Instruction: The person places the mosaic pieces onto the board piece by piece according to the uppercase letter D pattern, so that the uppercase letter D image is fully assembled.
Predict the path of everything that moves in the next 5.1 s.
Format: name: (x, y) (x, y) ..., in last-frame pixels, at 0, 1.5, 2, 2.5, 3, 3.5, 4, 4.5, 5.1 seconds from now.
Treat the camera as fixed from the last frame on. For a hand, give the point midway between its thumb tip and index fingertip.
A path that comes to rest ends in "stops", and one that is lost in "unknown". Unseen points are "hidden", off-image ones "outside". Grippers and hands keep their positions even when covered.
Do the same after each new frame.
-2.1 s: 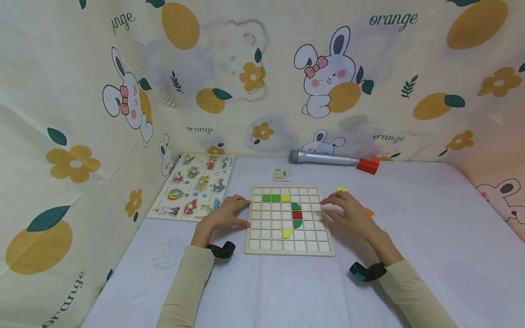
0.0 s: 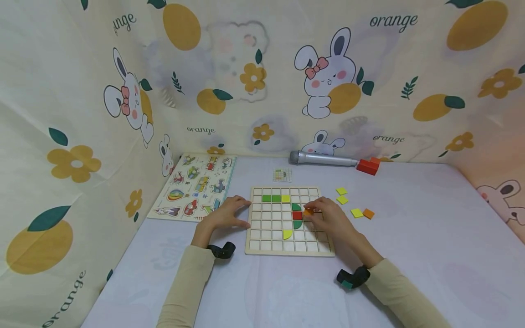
orange square tile: (308, 212) (277, 234) stops
orange square tile: (368, 213) (368, 213) (368, 213) (368, 213) (368, 213) (368, 213) (359, 208) (308, 220) (270, 236)
right hand: (310, 213) (285, 232) (315, 215) (350, 202) (368, 204) (370, 213) (361, 207) (310, 221) (273, 238)

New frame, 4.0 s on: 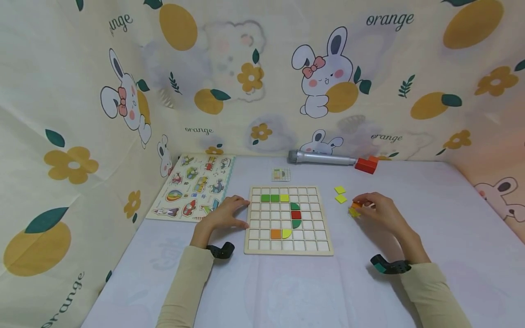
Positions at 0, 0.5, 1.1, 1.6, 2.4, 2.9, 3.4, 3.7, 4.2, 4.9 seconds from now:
orange square tile: (357, 207) (306, 219) (269, 236) (264, 235) stops
yellow square tile: (340, 199) (340, 199) (340, 199) (340, 199) (340, 199) (340, 199) (340, 199) (340, 199) (341, 198) (309, 203)
right hand: (359, 206) (309, 220) (272, 237) (269, 240) (273, 231) (300, 215) (330, 205) (338, 202) (343, 201) (312, 204)

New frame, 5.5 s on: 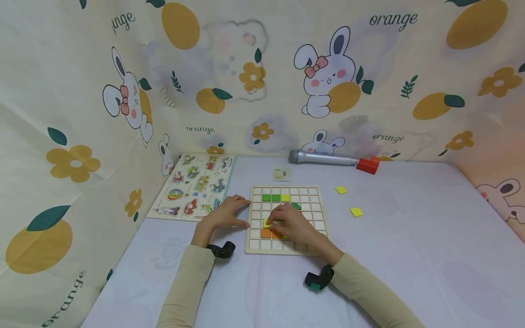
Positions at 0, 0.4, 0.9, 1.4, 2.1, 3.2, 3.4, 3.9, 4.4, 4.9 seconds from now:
yellow square tile: (341, 190) (341, 190) (341, 190) (341, 190) (341, 190) (339, 190) (330, 189) (294, 200) (269, 216) (267, 214)
right hand: (273, 226) (272, 226) (271, 225) (285, 214) (335, 194) (343, 189) (333, 189) (298, 200) (274, 216) (271, 216)

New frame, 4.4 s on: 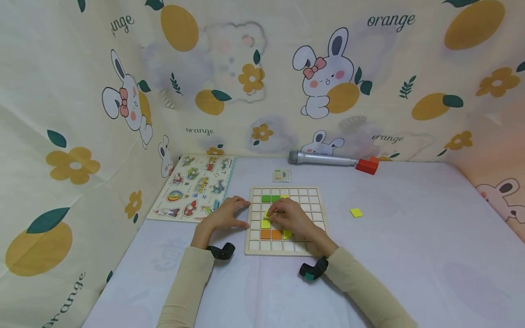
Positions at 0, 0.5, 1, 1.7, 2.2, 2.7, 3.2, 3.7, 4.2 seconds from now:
yellow square tile: (356, 212) (356, 212) (356, 212) (356, 212) (355, 211) (355, 210) (334, 211) (285, 208) hidden
right hand: (274, 217) (271, 217) (273, 213) (311, 204) (342, 203) (355, 210) (335, 210) (288, 207) unknown

